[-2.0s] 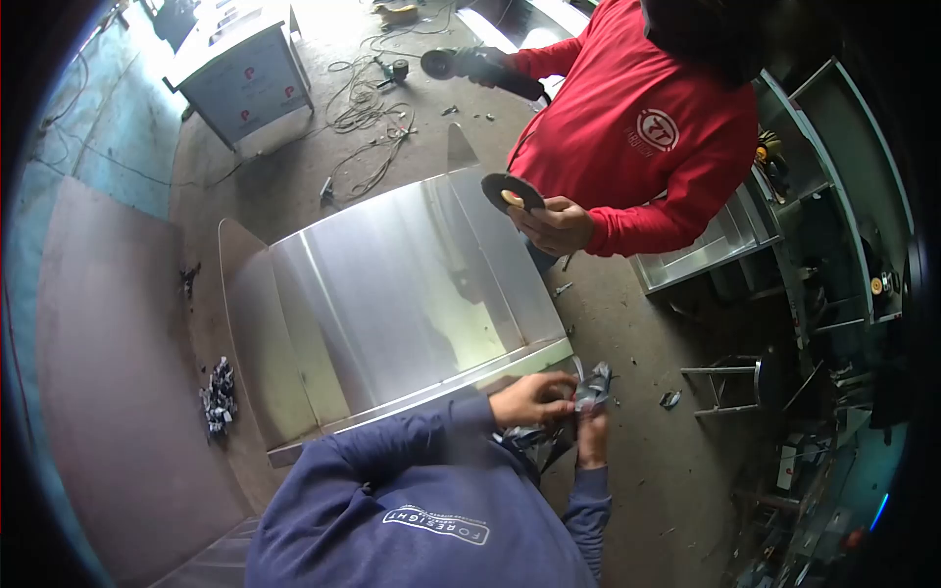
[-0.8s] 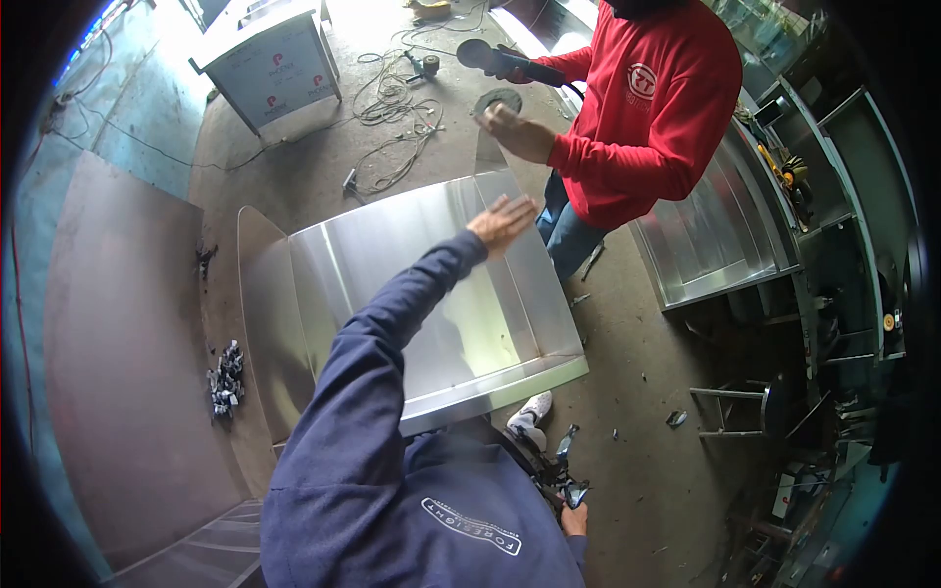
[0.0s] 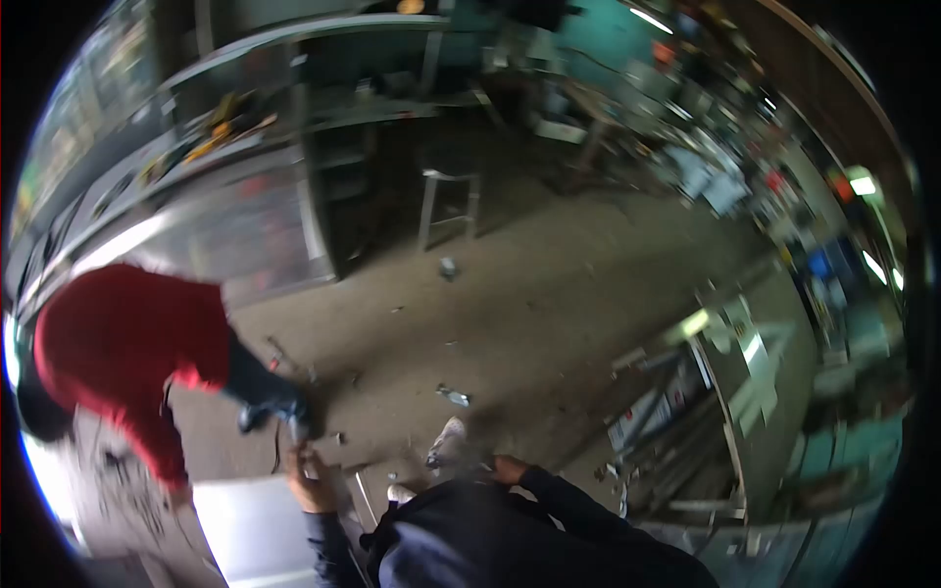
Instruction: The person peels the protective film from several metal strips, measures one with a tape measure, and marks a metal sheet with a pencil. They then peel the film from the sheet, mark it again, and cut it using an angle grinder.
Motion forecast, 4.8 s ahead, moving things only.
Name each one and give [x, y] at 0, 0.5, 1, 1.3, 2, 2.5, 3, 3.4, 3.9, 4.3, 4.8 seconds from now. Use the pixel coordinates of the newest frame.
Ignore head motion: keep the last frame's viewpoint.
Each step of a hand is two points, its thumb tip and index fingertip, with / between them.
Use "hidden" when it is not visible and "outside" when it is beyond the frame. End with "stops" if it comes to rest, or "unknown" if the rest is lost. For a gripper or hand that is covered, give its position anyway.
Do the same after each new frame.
crumpled wad of dark protective film: [484, 466] [547, 328] [650, 314] [686, 286] [728, 260] [756, 259] [760, 280] stops
left hand: [318, 452]/[304, 434] [545, 305]/[541, 308] [637, 292]/[648, 282] [621, 247]/[623, 242] [598, 235]/[589, 235] [657, 238]/[651, 238] [738, 238]/[736, 235] [766, 265]/[766, 262] [769, 277]/[770, 275] stops
right hand: [474, 473]/[480, 464] [563, 349]/[549, 338] [654, 303]/[644, 300] [686, 279]/[682, 280] [727, 254]/[726, 257] [754, 255]/[754, 258] [759, 280]/[763, 281] stops

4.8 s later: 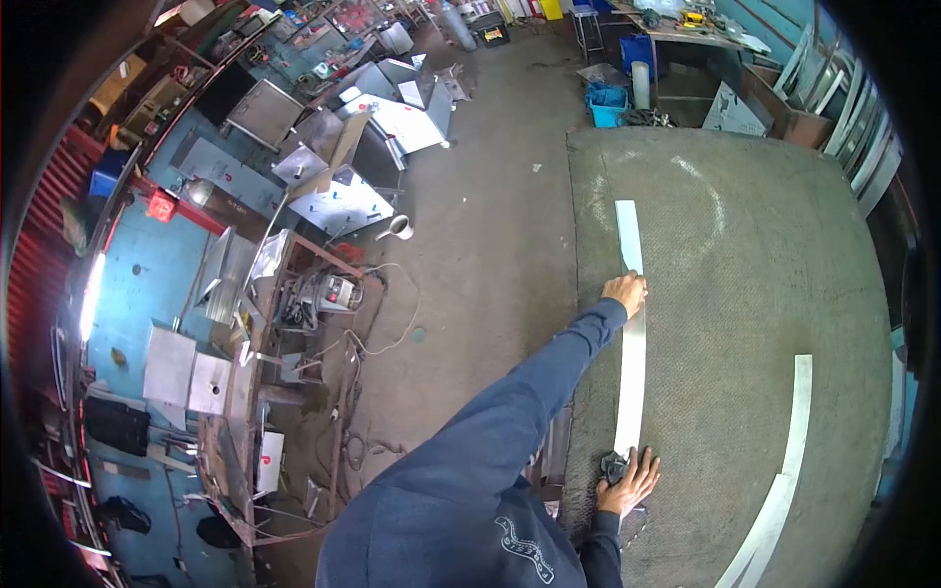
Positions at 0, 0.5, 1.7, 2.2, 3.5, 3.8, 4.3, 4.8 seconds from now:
crumpled wad of dark protective film: [613, 467] [610, 468] [612, 469] [619, 467] [628, 356] [628, 358] [627, 353] [562, 524]
left hand: [641, 286]/[639, 284] [613, 173]/[610, 171] [587, 95]/[573, 90] [578, 362]/[575, 362] [640, 237]/[633, 207] [640, 210]/[634, 189] [651, 238]/[649, 237] [583, 531]/[588, 526]
right hand: [605, 482]/[636, 444] [604, 481]/[634, 445] [609, 481]/[633, 446] [619, 478]/[639, 450] [623, 364]/[645, 343] [623, 367]/[644, 347] [622, 360]/[644, 350] [559, 540]/[580, 533]

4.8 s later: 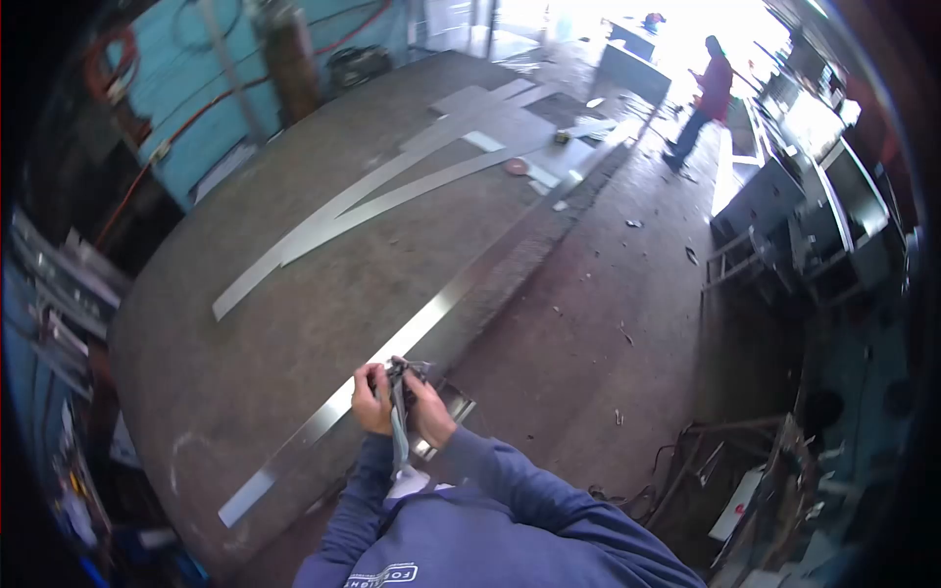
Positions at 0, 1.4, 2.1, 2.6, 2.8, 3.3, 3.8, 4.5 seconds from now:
crumpled wad of dark protective film: [398, 382] [710, 279] [655, 137] [640, 131] [638, 126] [625, 123] [633, 117] [631, 110]
long shiny metal strip: [493, 253] [493, 253] [493, 253] [582, 169] [588, 158] stops
metal strip with printed white film: [441, 179] [441, 179] [441, 179] [441, 179] [441, 179] [441, 179] [559, 118] [589, 95]
left hand: [381, 366]/[379, 367] [627, 162]/[620, 152] [614, 153]/[599, 149] [634, 180]/[628, 184] [642, 182]/[638, 189] [625, 123]/[617, 115] [601, 129]/[597, 123] [616, 105]/[613, 96]
right hand: [406, 370]/[395, 362] [710, 268]/[709, 271] [649, 131]/[644, 129] [632, 128]/[631, 132] [632, 125]/[630, 129] [629, 125]/[624, 128] [628, 119]/[629, 121] [621, 102]/[619, 110]

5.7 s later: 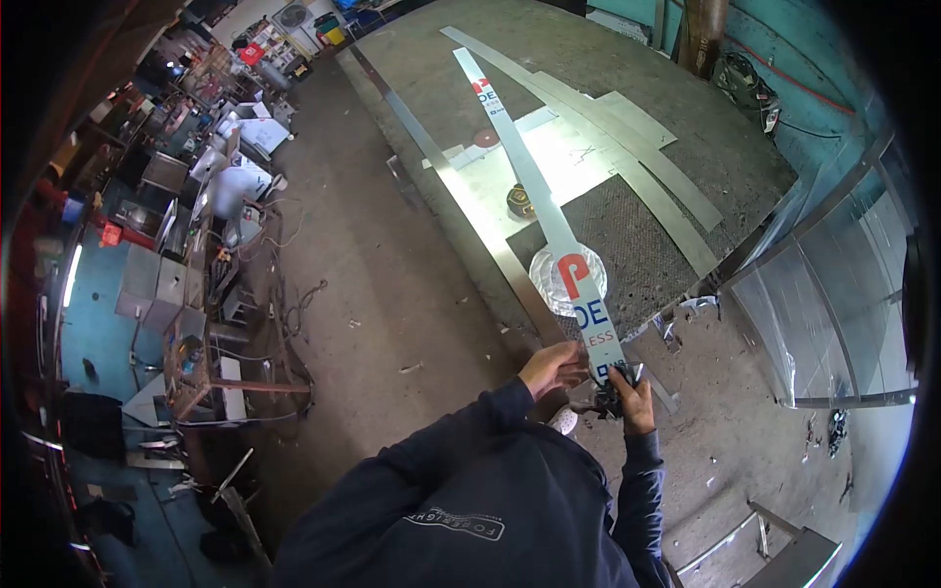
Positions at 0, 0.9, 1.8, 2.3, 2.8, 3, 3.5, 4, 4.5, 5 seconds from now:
crumpled wad of dark protective film: [615, 394] [593, 454] [592, 470] [614, 440] [643, 141] [494, 105] [391, 133] [410, 129] [358, 126] [318, 126]
metal strip with printed white film: [532, 184] [519, 233] [557, 218] [558, 214] [626, 113] [568, 71] [543, 69] [540, 76] [510, 104] [497, 110]
left hand: [571, 341]/[583, 345] [565, 357]/[594, 362] [591, 374]/[596, 374] [567, 329]/[581, 338] [474, 133]/[465, 104] [290, 113]/[385, 61] [249, 92]/[301, 77] [233, 79]/[300, 73] [214, 134]/[173, 129] [211, 150]/[167, 167]
right hand: [612, 367]/[608, 368] [608, 430]/[586, 435] [613, 441]/[593, 435] [643, 418]/[652, 372] [558, 117]/[624, 100] [415, 100]/[455, 61] [324, 117]/[344, 72] [335, 118]/[360, 82] [296, 123]/[319, 86] [260, 131]/[277, 98]

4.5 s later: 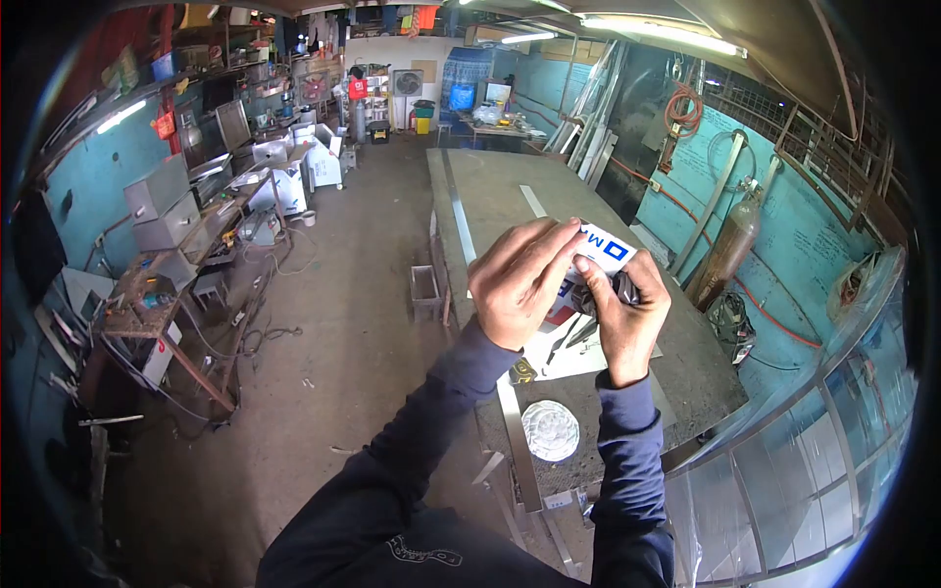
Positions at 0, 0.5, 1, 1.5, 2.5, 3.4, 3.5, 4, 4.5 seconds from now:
crumpled wad of dark protective film: [610, 291] [602, 280] [592, 274] [583, 284] [599, 278] [600, 350] [611, 378] [794, 492] outside
metal strip with printed white film: [570, 287] [553, 288] [539, 300] [541, 298] [558, 276] [569, 339] [557, 352] [657, 375] [693, 440]
left hand: [563, 236]/[566, 217] [559, 242]/[548, 228] [547, 225]/[548, 199] [537, 223]/[528, 213] [572, 288]/[559, 269] [561, 344]/[564, 335] [567, 373]/[559, 326] [743, 425]/[739, 417] [758, 530]/[758, 518]
right hand: [581, 263]/[601, 257] [566, 251]/[587, 247] [567, 246]/[590, 237] [555, 255]/[578, 252] [564, 253]/[588, 248] [579, 330]/[597, 321] [595, 357]/[614, 350] [803, 457]/[832, 471] [795, 567]/[817, 566]

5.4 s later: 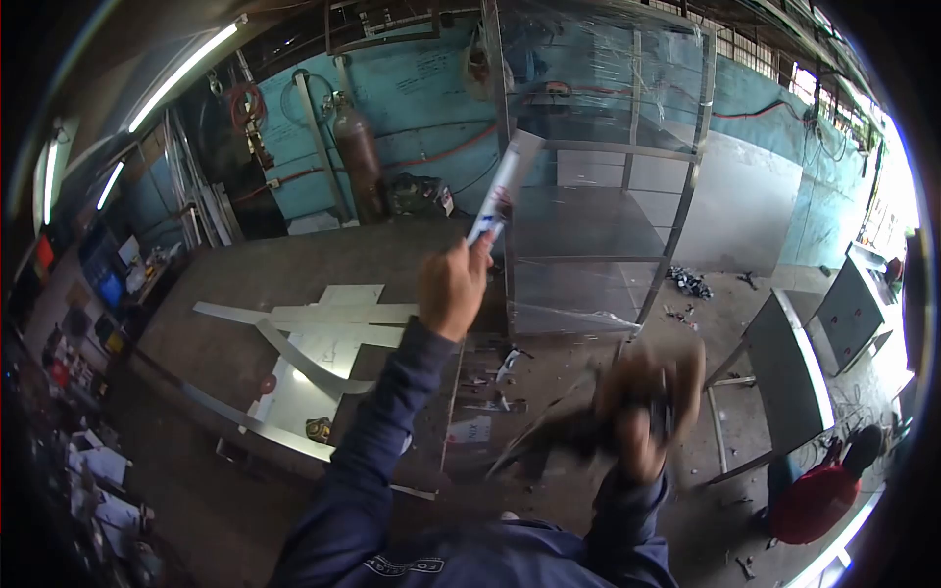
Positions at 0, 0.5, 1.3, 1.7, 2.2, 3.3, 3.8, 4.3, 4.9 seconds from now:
crumpled wad of dark protective film: [625, 419] [553, 259] [502, 284] [345, 369] [177, 348] [280, 292] [239, 286] [415, 502] [245, 375]
metal strip with printed white film: [360, 387] [385, 383] [358, 392] [278, 408] [219, 434] [262, 420] [259, 430] [259, 422] [180, 502]
left hand: [489, 233]/[477, 248] [497, 264]/[494, 252] [453, 293]/[455, 269] [355, 326]/[338, 286] [242, 330]/[237, 324] [293, 313]/[302, 300] [169, 163]/[234, 160] [81, 161]/[118, 157] unknown
right hand: [610, 402]/[650, 338] [532, 219]/[551, 203] [458, 258]/[482, 247] [294, 365]/[303, 347] [141, 367]/[167, 308] [242, 298]/[267, 257] [237, 307]/[237, 300] [410, 503]/[415, 500] [187, 369]/[211, 332]

